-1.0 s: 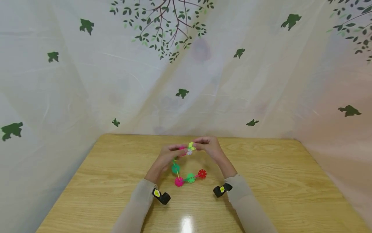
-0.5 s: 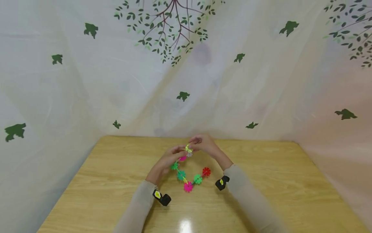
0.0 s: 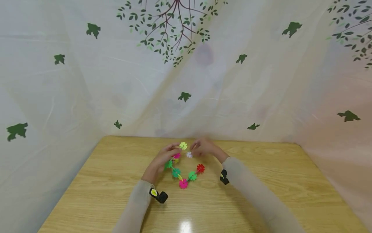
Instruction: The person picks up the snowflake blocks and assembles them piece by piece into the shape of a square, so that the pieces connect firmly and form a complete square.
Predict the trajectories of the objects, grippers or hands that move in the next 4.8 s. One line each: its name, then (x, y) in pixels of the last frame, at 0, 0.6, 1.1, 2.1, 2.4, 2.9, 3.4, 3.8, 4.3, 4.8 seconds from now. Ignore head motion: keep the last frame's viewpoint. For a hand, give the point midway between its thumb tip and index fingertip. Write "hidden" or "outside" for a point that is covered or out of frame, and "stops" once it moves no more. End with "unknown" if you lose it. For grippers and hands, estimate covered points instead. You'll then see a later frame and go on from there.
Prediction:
multicolored snowflake block assembly: (183, 170) (185, 166) (189, 165) (191, 168) (191, 168) (192, 169) (193, 168) (187, 168) (181, 168) (180, 168)
white snowflake block: (189, 155) (191, 151) (192, 146) (190, 149) (190, 150) (190, 150) (188, 150) (184, 151) (177, 150) (176, 152)
left hand: (182, 148) (181, 147) (184, 146) (183, 151) (184, 151) (185, 151) (183, 151) (178, 152) (171, 151) (170, 152)
right hand: (192, 152) (192, 150) (193, 146) (190, 150) (191, 150) (191, 150) (188, 150) (187, 151) (181, 154) (176, 159)

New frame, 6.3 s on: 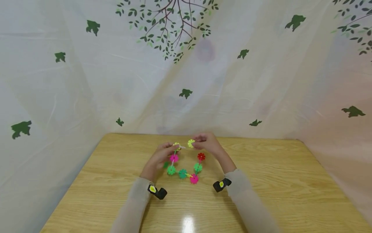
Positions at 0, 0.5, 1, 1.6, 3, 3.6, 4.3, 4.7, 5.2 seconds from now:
multicolored snowflake block assembly: (185, 165) (190, 162) (190, 163) (190, 163) (190, 159) (186, 156) stops
white snowflake block: (182, 147) (185, 146) (184, 147) (183, 147) (181, 144) (177, 143) stops
yellow snowflake block: (191, 143) (192, 144) (190, 145) (189, 147) (186, 143) (182, 141) stops
green snowflake block: (166, 165) (166, 165) (166, 165) (166, 165) (166, 165) (166, 165) (165, 165) (166, 171) (166, 176)
left hand: (179, 147) (182, 145) (182, 146) (181, 147) (179, 144) (175, 143) (172, 143) stops
right hand: (193, 142) (193, 142) (192, 144) (191, 145) (190, 142) (178, 156) (165, 171) (164, 174) (165, 178)

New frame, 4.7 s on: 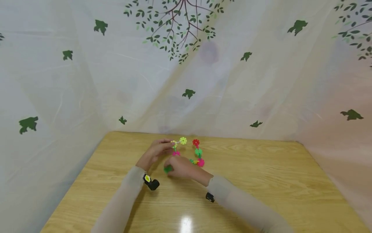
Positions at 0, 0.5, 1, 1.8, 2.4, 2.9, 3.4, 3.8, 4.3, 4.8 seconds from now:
yellow snowflake block: (183, 140) (183, 141) (184, 142) (183, 143) (185, 143) (188, 143) stops
green snowflake block: (169, 169) (169, 174) (171, 181) (181, 180) (196, 141) stops
left hand: (174, 143) (174, 144) (174, 144) (180, 143) (186, 144) (188, 144) stops
right hand: (166, 172) (167, 176) (171, 183) (180, 178) (197, 141) (198, 141) (196, 143) stops

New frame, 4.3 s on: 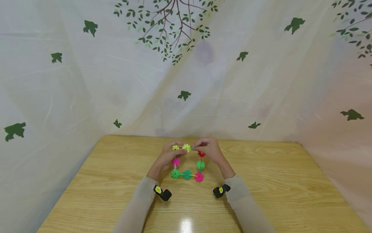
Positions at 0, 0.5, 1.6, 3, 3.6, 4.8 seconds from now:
right hand: (192, 147) (192, 147) (198, 145) (197, 143) (196, 143) (201, 142)

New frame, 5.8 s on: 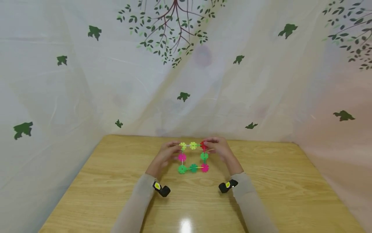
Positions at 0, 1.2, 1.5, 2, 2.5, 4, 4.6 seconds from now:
white snowflake block: (188, 146) (190, 152) stops
yellow snowflake block: (194, 146) (195, 153) (193, 153) stops
green snowflake block: (199, 146) (200, 153) stops
left hand: (182, 146) (184, 152) (182, 153) (180, 153) (180, 152) (175, 147) (178, 140)
right hand: (204, 142) (205, 150) (203, 151) (202, 151) (203, 151) (205, 145) (206, 139)

